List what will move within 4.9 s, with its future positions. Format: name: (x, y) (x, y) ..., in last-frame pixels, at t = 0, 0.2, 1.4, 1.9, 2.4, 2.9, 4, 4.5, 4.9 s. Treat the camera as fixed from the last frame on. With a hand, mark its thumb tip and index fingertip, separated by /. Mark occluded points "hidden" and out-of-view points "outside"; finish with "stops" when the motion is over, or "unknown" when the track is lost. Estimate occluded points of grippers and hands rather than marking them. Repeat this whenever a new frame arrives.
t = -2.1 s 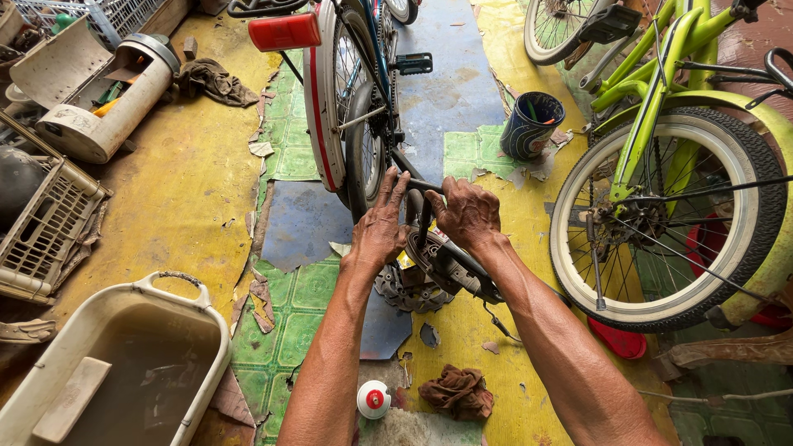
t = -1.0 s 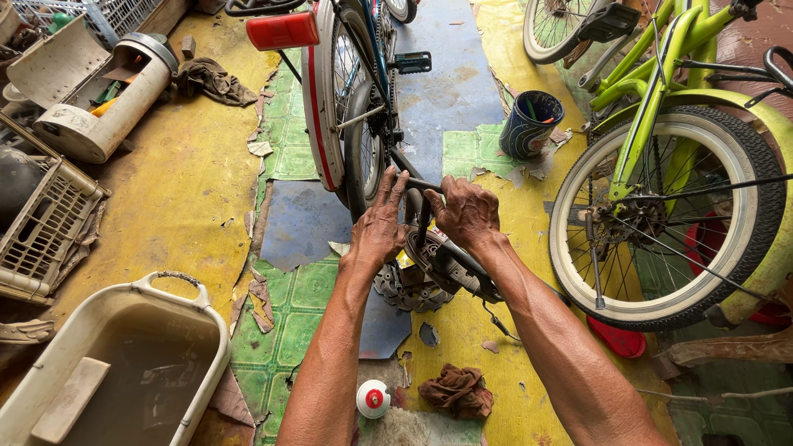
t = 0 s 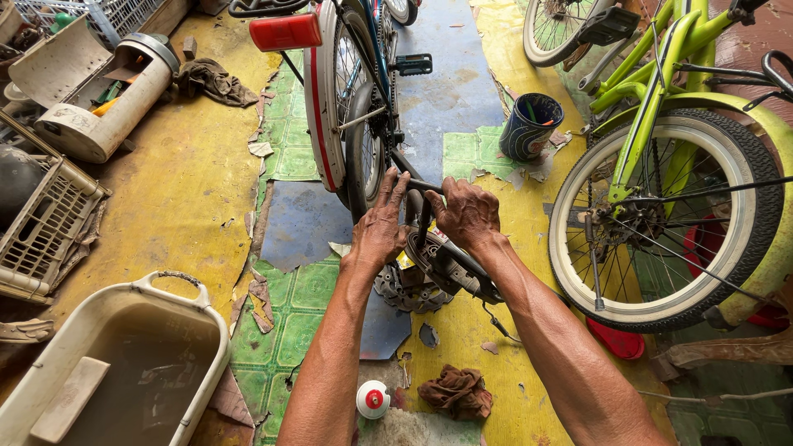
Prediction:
left hand: (402, 230)/(406, 171) (401, 230)/(405, 171) (403, 230)/(404, 172) (403, 230)/(404, 171) (403, 231)/(404, 171) (402, 230)/(405, 171) (407, 223)/(404, 173) (397, 211)/(398, 174) (399, 219)/(393, 171)
right hand: (427, 195)/(449, 197) (427, 194)/(449, 196) (426, 195)/(448, 198) (427, 195)/(448, 197) (427, 195)/(448, 198) (427, 195)/(448, 197) (424, 197)/(449, 206) (424, 201)/(436, 188) (466, 414)/(430, 384)

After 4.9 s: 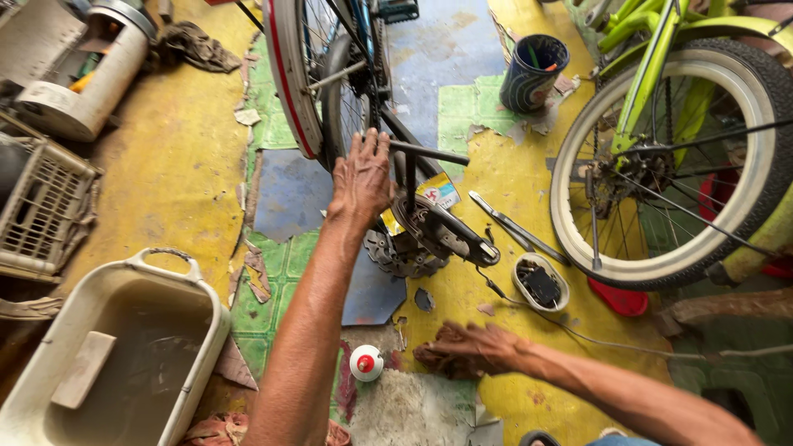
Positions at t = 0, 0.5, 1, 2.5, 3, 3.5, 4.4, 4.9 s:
crumpled reddish-brown rag: (449, 354) (446, 342) (444, 226) (468, 382) stops
white squeeze bottle with red cap: (365, 363) (365, 363) (365, 363) (365, 363) (365, 363) (365, 363) (376, 326) (387, 293)
left hand: (389, 184)/(380, 133) (394, 191)/(381, 134) (394, 189)/(382, 133) (386, 167)/(378, 135) (391, 163)/(385, 141) (390, 164)/(383, 144) (380, 174)/(391, 131) (380, 176)/(392, 131)
right hand: (466, 373)/(430, 346) (442, 334)/(449, 343) (459, 243)/(456, 216) (438, 168)/(448, 141) (401, 163)/(425, 158) (404, 165)/(420, 153) (370, 354)/(373, 322) (386, 290)/(387, 290)

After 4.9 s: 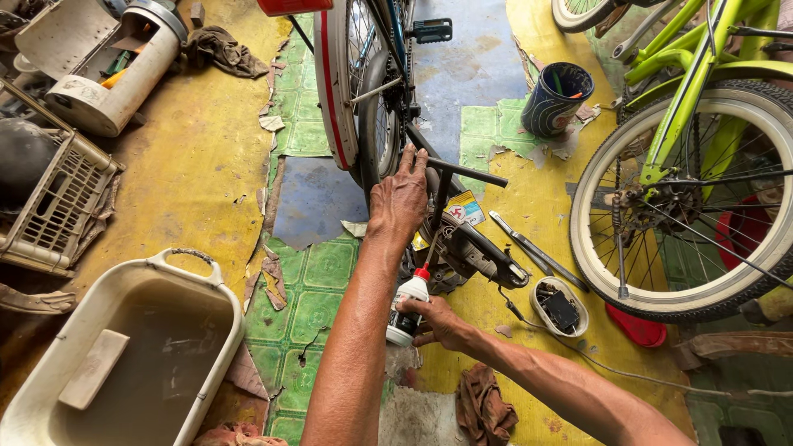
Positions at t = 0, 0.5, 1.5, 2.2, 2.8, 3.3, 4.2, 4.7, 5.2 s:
white squeeze bottle with red cap: (408, 310) (407, 291) (408, 301) (409, 300) (410, 313) (409, 304) (409, 320) (391, 363) (394, 364)
right hand: (402, 305)/(401, 305) (405, 278)/(401, 287) (402, 290)/(403, 296) (403, 289)/(406, 296) (402, 311)/(408, 311) (404, 296)/(406, 303) (399, 321)/(408, 315) (385, 385)/(383, 342) (442, 282)/(440, 282)

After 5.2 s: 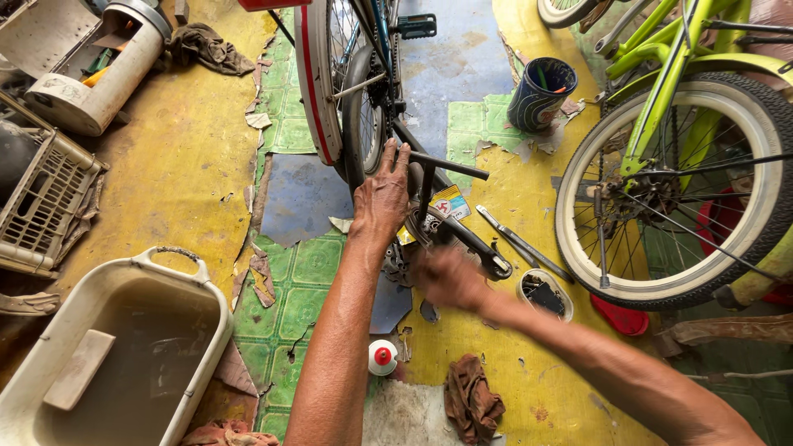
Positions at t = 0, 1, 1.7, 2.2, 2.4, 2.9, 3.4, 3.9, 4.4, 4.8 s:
right hand: (429, 275)/(428, 276) (419, 166)/(447, 173) stops

